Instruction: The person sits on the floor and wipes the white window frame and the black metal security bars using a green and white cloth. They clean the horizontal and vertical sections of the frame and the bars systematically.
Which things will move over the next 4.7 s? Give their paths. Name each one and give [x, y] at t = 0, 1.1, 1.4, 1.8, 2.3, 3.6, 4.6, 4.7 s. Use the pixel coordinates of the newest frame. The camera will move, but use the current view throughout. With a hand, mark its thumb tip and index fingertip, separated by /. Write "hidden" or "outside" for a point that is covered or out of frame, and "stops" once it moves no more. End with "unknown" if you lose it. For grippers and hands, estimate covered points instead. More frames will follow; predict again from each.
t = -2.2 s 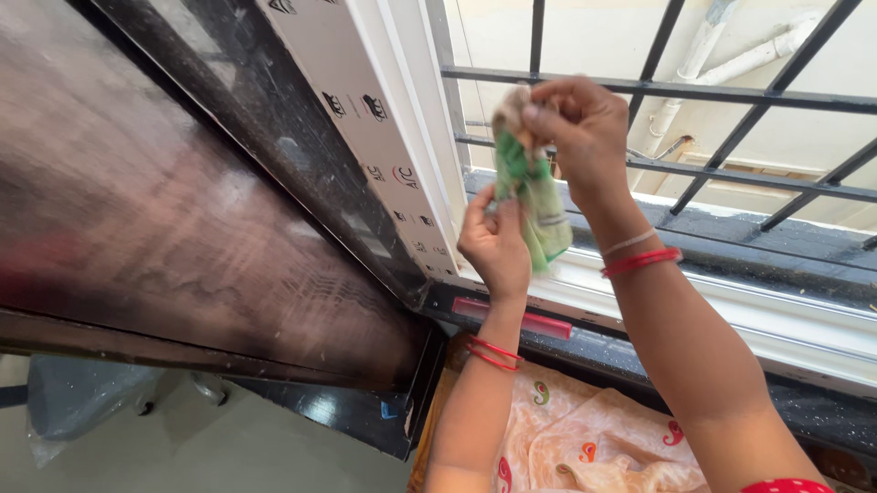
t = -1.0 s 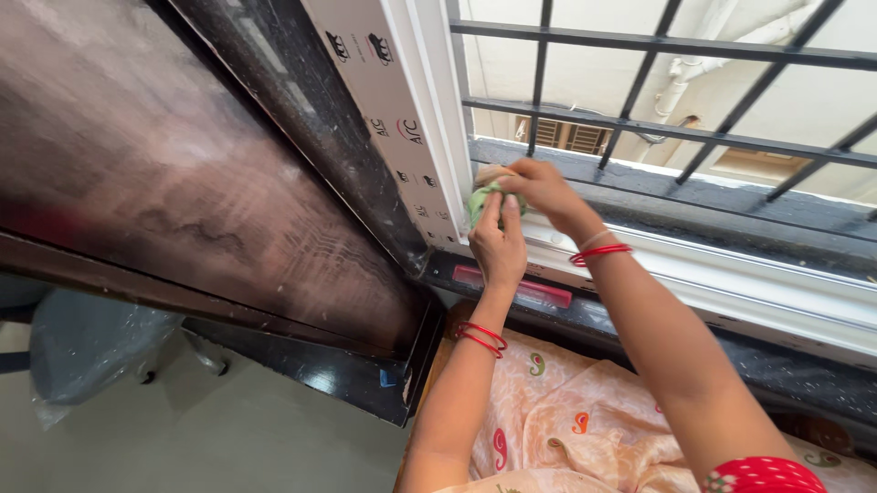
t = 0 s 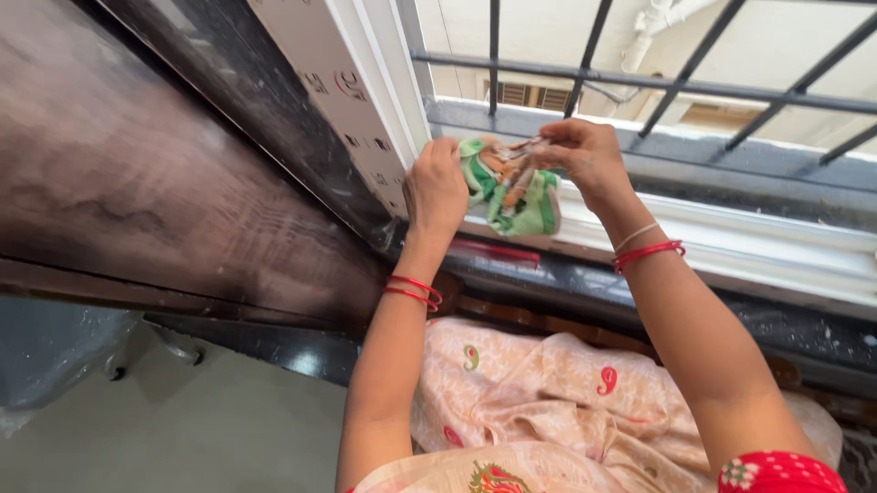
green and white cloth: [510, 185] [531, 194] [525, 203] [525, 196] [522, 196] [581, 207] [794, 256] [787, 254]
left hand: [457, 146]/[457, 143] [517, 238]/[517, 231] [487, 236]/[486, 236] [490, 235]/[492, 237] [482, 226]/[489, 222] [571, 254]/[594, 232] [795, 310]/[849, 246] [789, 302]/[841, 245]
right hand: [536, 145]/[536, 128] [571, 241]/[565, 239] [570, 243]/[565, 241] [539, 251]/[517, 234] [533, 248]/[511, 222] [583, 267]/[583, 241] [853, 308]/[841, 300] [844, 309]/[833, 300]

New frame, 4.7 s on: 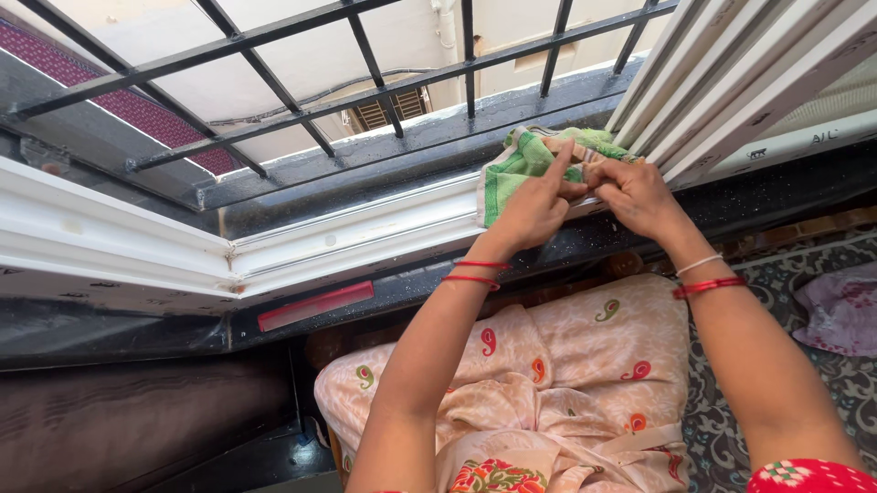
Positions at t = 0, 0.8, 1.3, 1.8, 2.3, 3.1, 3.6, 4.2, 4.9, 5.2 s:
green and white cloth: [540, 160] [557, 161] [545, 170] [422, 214] [290, 247] [239, 188] [163, 188] [213, 182] [262, 148] [262, 153]
left hand: [560, 201]/[567, 135] [580, 220]/[573, 176] [548, 215]/[548, 208] [412, 257]/[413, 246] [278, 293]/[279, 261] [206, 188]/[192, 183] [163, 186]/[158, 190] [228, 176]/[211, 180] [259, 174]/[243, 155] [274, 177]/[247, 164]
right hand: [600, 185]/[591, 181] [627, 217]/[615, 192] [593, 197]/[598, 199] [456, 236]/[460, 235] [329, 291]/[331, 264] [246, 175]/[238, 167] [188, 224]/[150, 203] [237, 212]/[222, 194] [253, 182]/[237, 152] [266, 196]/[243, 168]

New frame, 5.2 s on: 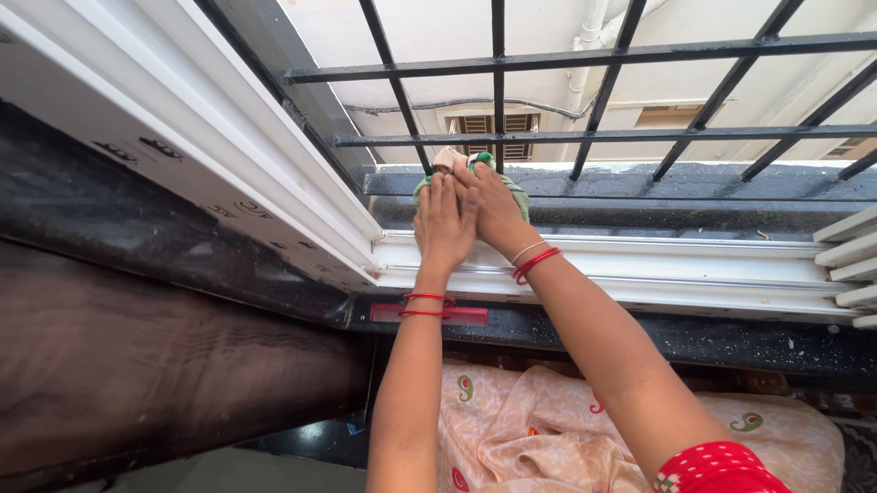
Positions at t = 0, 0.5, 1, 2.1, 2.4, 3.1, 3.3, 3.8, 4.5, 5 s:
green and white cloth: [467, 170] [532, 182] [539, 173] [618, 171] [634, 189] [712, 168] [705, 166] [770, 191] [808, 179] [759, 208]
left hand: [476, 195]/[447, 174] [565, 222]/[530, 190] [570, 202]/[537, 178] [649, 204]/[614, 172] [677, 236]/[632, 194] [748, 203]/[711, 169] [749, 208]/[708, 173] [783, 205]/[765, 198] [793, 170]/[798, 186] [731, 202]/[720, 191]
right hand: [453, 206]/[444, 176] [536, 218]/[526, 187] [541, 210]/[536, 181] [611, 205]/[616, 173] [639, 221]/[635, 202] [705, 204]/[714, 172] [705, 202]/[709, 174] [765, 214]/[772, 190] [790, 199]/[805, 186] [770, 231]/[774, 213]

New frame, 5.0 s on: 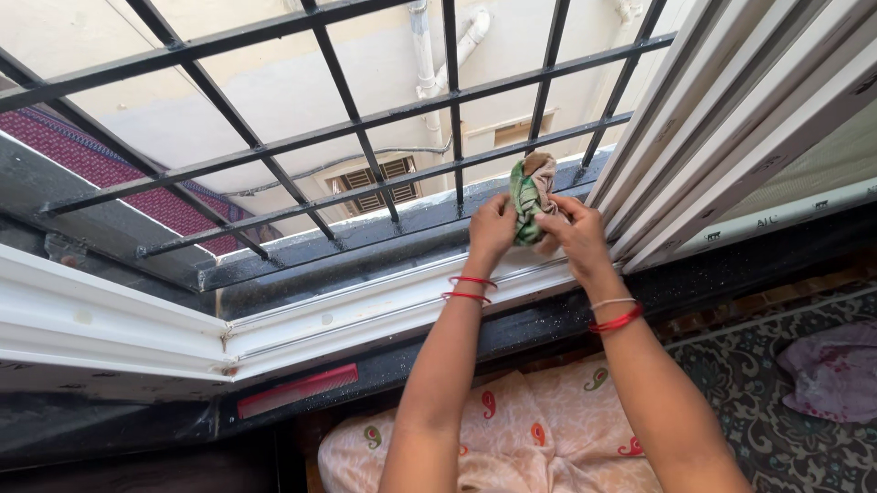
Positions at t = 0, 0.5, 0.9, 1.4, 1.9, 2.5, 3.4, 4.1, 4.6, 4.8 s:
green and white cloth: [532, 200] [533, 166] [532, 183] [528, 189] [493, 214] [460, 187] [434, 223] [392, 211] [396, 219] [393, 237]
left hand: [512, 201]/[505, 193] [514, 158]/[514, 152] [523, 171]/[527, 165] [519, 189]/[519, 178] [462, 209]/[461, 206] [458, 193]/[458, 192] [419, 227]/[417, 224] [391, 218]/[389, 216] [392, 230]/[392, 228] [382, 243]/[380, 241]
right hand: [541, 218]/[541, 201] [546, 152]/[555, 133] [536, 166]/[541, 152] [536, 179]/[536, 167] [511, 200]/[516, 180] [465, 182]/[469, 173] [442, 223]/[439, 207] [399, 206]/[398, 195] [406, 222]/[410, 206] [398, 242]/[401, 230]

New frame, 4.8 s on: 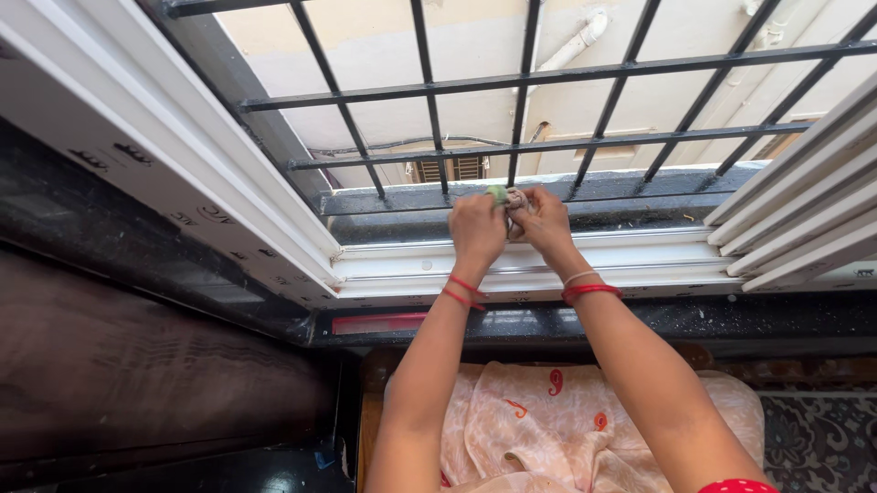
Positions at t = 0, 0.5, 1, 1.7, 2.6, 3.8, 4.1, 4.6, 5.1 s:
green and white cloth: [508, 204] [442, 163] [442, 182] [380, 200] [367, 188] [328, 142] [348, 145] [420, 140] [412, 146]
left hand: [499, 206]/[496, 204] [435, 173]/[435, 165] [440, 193]/[441, 192] [359, 194]/[364, 191] [374, 199]/[374, 200] [293, 185]/[303, 157] [297, 192]/[325, 153] [354, 185]/[406, 153] [333, 187]/[384, 153]
right hand: [511, 210]/[515, 200] [444, 170]/[446, 157] [453, 184]/[457, 173] [392, 190]/[390, 179] [383, 193]/[385, 184] [283, 168]/[276, 159] [310, 174]/[304, 160] [386, 166]/[384, 155] [371, 168]/[365, 158]

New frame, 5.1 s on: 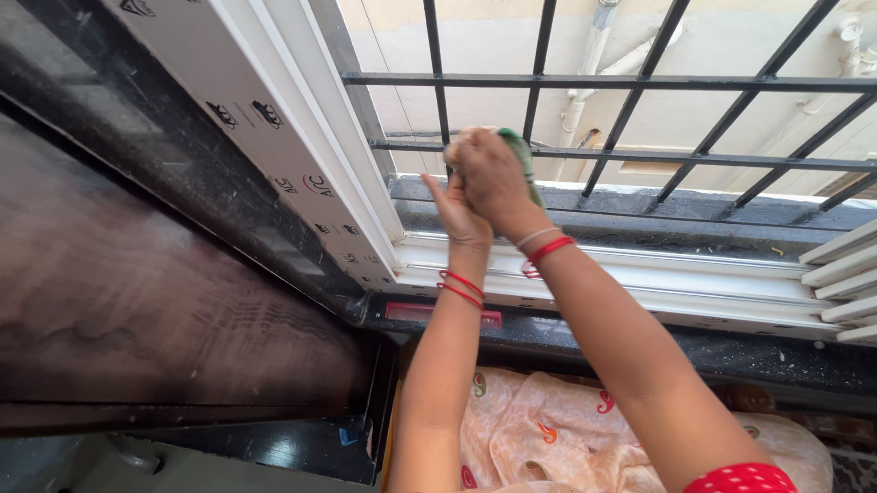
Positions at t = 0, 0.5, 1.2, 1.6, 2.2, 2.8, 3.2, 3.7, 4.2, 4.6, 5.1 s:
green and white cloth: [507, 149] [494, 167] [547, 197] [567, 222] [588, 225] [558, 217] [597, 222] [644, 217] [643, 222] [693, 234] [784, 251]
left hand: [420, 179]/[473, 152] [440, 174]/[493, 153] [531, 173]/[539, 167] [512, 169]/[515, 182] [543, 207]/[544, 186] [540, 177]/[543, 153] [584, 176]/[592, 155] [636, 190]/[651, 166] [635, 178]/[641, 165] [674, 195]/[686, 179] [787, 199]/[785, 197]
right hand: [464, 166]/[460, 155] [495, 169]/[492, 152] [544, 155]/[543, 142] [620, 197]/[625, 186] [645, 186]/[647, 182] [551, 162]/[550, 146] [607, 179]/[603, 163] [673, 180]/[668, 161] [664, 174]/[661, 158] [717, 188]/[721, 175] [845, 191]/[838, 192]

